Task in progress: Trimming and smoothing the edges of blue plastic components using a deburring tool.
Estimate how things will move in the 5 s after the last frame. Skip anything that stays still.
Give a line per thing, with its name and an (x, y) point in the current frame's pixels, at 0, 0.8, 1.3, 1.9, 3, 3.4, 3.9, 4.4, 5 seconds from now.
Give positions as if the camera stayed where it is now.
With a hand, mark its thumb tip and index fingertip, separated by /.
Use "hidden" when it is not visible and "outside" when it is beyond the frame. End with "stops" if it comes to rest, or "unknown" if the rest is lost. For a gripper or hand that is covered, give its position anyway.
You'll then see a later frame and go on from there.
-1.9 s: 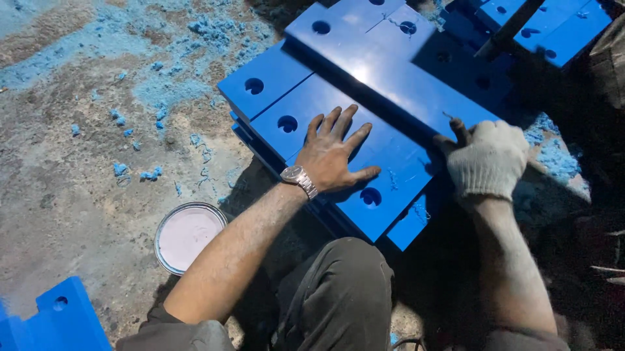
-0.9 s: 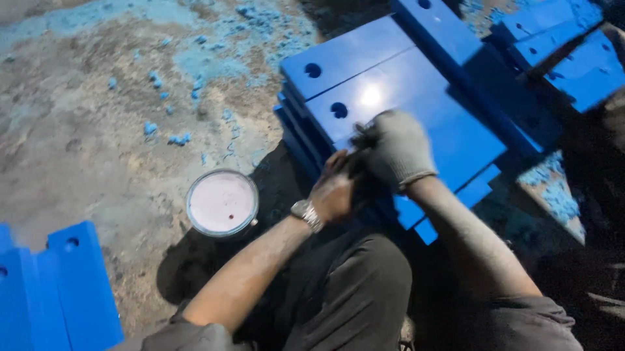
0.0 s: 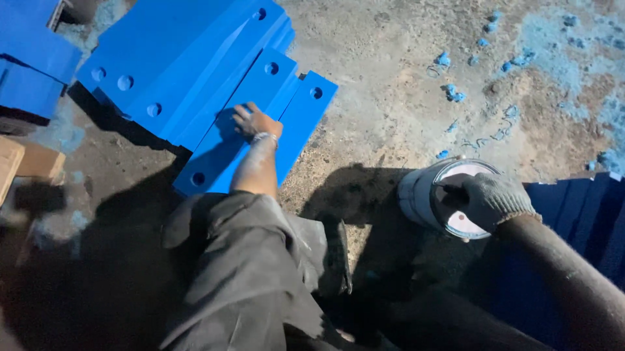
deburring tool: (453, 190) (459, 181) (545, 179) (523, 214) (525, 200) (525, 195) (549, 192) (553, 205) (546, 200)
blue plastic plate with two holes: (234, 124) (276, 134) (454, 174) (475, 172) (464, 170) (459, 168) (484, 186) (511, 198) (517, 201)
left hand: (277, 124)/(247, 104) (302, 147)/(292, 95) (396, 203)/(454, 151) (425, 204)/(468, 161) (448, 186)/(481, 157) (443, 174)/(476, 158) (428, 245)/(460, 220) (429, 220)/(474, 175) (430, 214)/(473, 180)
right hand: (443, 207)/(436, 189) (460, 194)/(453, 177) (553, 182)/(554, 175) (527, 222)/(516, 207) (489, 211)/(490, 212) (527, 191)/(540, 195) (555, 203)/(559, 193) (544, 210)/(557, 207) (550, 200)/(548, 194)

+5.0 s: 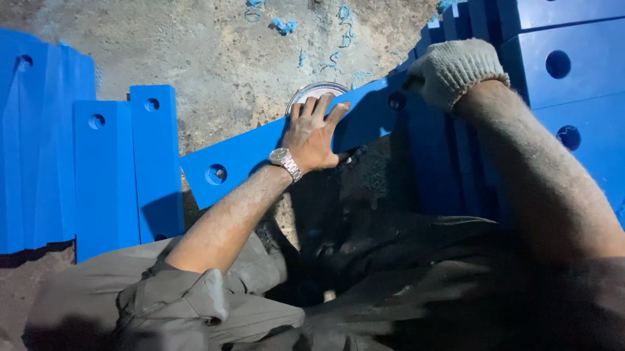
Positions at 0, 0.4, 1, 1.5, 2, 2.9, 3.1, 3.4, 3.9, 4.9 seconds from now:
deburring tool: (412, 84) (421, 102) (404, 71) (424, 102) (602, 92) outside outside outside outside (380, 126)
blue plastic plate with two holes: (307, 137) (307, 137) (310, 133) (311, 138) (304, 141) (608, 134) (611, 128) outside outside hidden
left hand: (335, 156)/(346, 105) (333, 153)/(349, 101) (342, 151)/(346, 102) (340, 156)/(352, 105) (321, 168)/(341, 109) (558, 158)/outside (571, 189)/(594, 154) (559, 211)/(567, 172) (555, 211)/(567, 176) (269, 123)/(254, 115)
right hand: (414, 83)/(412, 78) (433, 103)/(444, 107) (411, 81)/(423, 88) (423, 81)/(437, 77) (622, 95)/(608, 88) outside (616, 245)/outside outside outside (386, 142)/(387, 122)

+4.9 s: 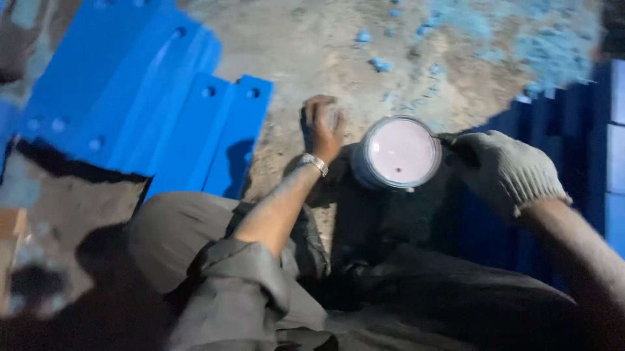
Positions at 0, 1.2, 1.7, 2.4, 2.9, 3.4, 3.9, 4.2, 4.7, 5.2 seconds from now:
deburring tool: (451, 140) (425, 144) (490, 100) (459, 141) (474, 159) (455, 156) (460, 149) (471, 165) (472, 156) (473, 147)
blue plastic plate with two holes: (237, 144) (271, 140) (343, 122) (356, 141) (357, 141) (351, 142) (354, 142) (354, 141) stops
left hand: (345, 113)/(335, 102) (296, 152)/(261, 120) (337, 155)/(373, 105) (394, 187)/(428, 151) (398, 172)/(426, 144) (400, 163)/(427, 139) (404, 159)/(427, 140) (395, 159)/(430, 143) (418, 161)/(442, 137) (403, 147)/(428, 131)
right hand: (452, 156)/(458, 141) (435, 155)/(437, 145) (477, 111)/(494, 110) (449, 146)/(454, 137) (470, 164)/(473, 160) (448, 163)/(458, 156) (459, 151)/(466, 141) (477, 161)/(483, 162) (452, 168)/(458, 168) (478, 143)/(494, 151)

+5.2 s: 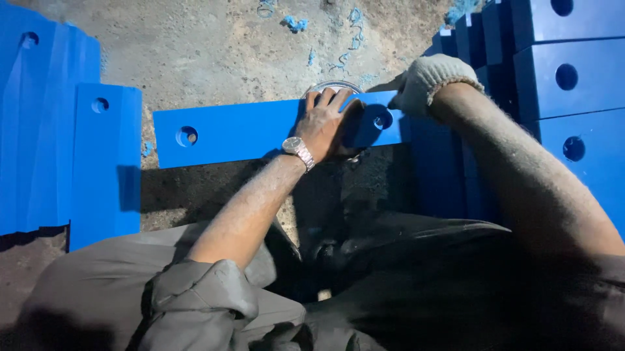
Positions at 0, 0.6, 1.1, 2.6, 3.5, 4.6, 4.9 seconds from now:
deburring tool: (398, 99) (399, 68) (412, 88) (401, 97) (393, 102) (622, 137) (610, 247)
blue plastic plate with two holes: (283, 129) (309, 132) (288, 125) (287, 127) (294, 122) (372, 112) (519, 128)
left hand: (335, 119)/(353, 96) (349, 158)/(348, 133) (329, 144)/(340, 93) (323, 135)/(348, 86) (330, 114)/(361, 82) (368, 162)/(452, 99) (522, 159)/(610, 186)
right hand: (401, 94)/(418, 97) (395, 71)/(408, 68) (410, 94)/(418, 82) (409, 95)/(406, 92) (395, 109)/(410, 111) (595, 151)/(606, 141) (578, 243)/(613, 234)

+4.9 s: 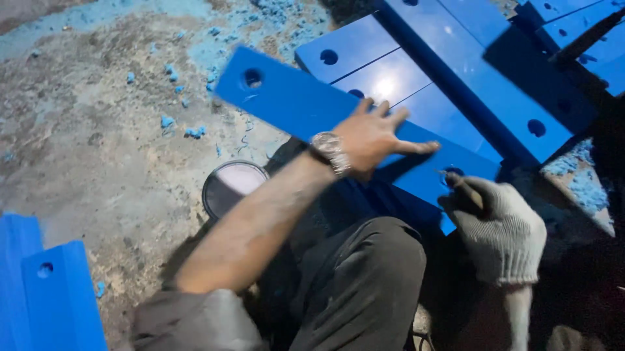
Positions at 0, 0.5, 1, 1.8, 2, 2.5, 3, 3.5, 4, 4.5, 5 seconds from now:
deburring tool: (465, 189) (501, 189) (512, 153) (494, 148) (357, 163) (240, 180) (242, 178) (245, 175) (246, 106) (282, 140) (263, 145)
blue plastic plate with two holes: (352, 129) (433, 114) (439, 88) (445, 89) (356, 60) stops
blue plastic plate with two holes: (63, 307) (63, 307) (63, 307) (63, 307) (63, 307) (63, 307) (43, 340) (61, 323) (129, 217) (170, 208) (161, 208)
left hand: (384, 146)/(443, 141) (421, 141)/(409, 107) (438, 152)/(434, 123) (411, 221)/(417, 179) (323, 187)/(317, 165) (160, 239)/(137, 250) (105, 291)/(39, 318) (125, 288)/(64, 272) (197, 227)/(183, 161) (238, 199)/(230, 154) (266, 192)/(229, 140)
right hand: (444, 197)/(462, 178) (479, 198)/(505, 193) (481, 159)/(510, 163) (475, 148)/(498, 151) (359, 171)/(367, 154) (245, 189)/(243, 180) (254, 197)/(229, 188) (254, 181)/(232, 174) (239, 107)/(244, 97) (282, 148)/(283, 140) (263, 150)/(265, 140)

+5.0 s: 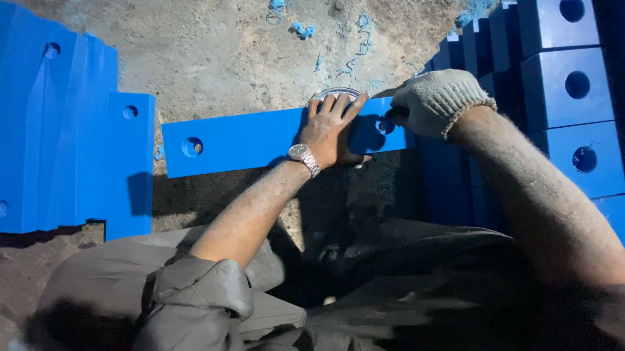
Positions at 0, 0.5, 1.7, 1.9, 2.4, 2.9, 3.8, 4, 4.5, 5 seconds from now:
deburring tool: (396, 113) (430, 94) hidden hidden (418, 92) (410, 82) (420, 108) (418, 109) (423, 112) hidden
blue plastic plate with two holes: (288, 137) (292, 130) (290, 127) (298, 124) (298, 129) (317, 140) (299, 132) stops
left hand: (369, 162)/(365, 91) (347, 137)/(375, 91) (351, 110)/(376, 85) (376, 153)/(382, 85) (351, 118)/(379, 87) (368, 204)/(376, 168) (351, 154)/(364, 94) (367, 158)/(372, 89) (345, 141)/(374, 90) (356, 116)/(379, 90)
right hand: (397, 119)/(400, 108) (437, 98)/(435, 93) (418, 150)/(406, 138) (398, 124)/(401, 118) (423, 105)/(439, 96) (414, 88)/(419, 81) (423, 116)/(424, 101) (422, 117)/(419, 105) (433, 113)/(426, 106) (414, 145)/(409, 139)

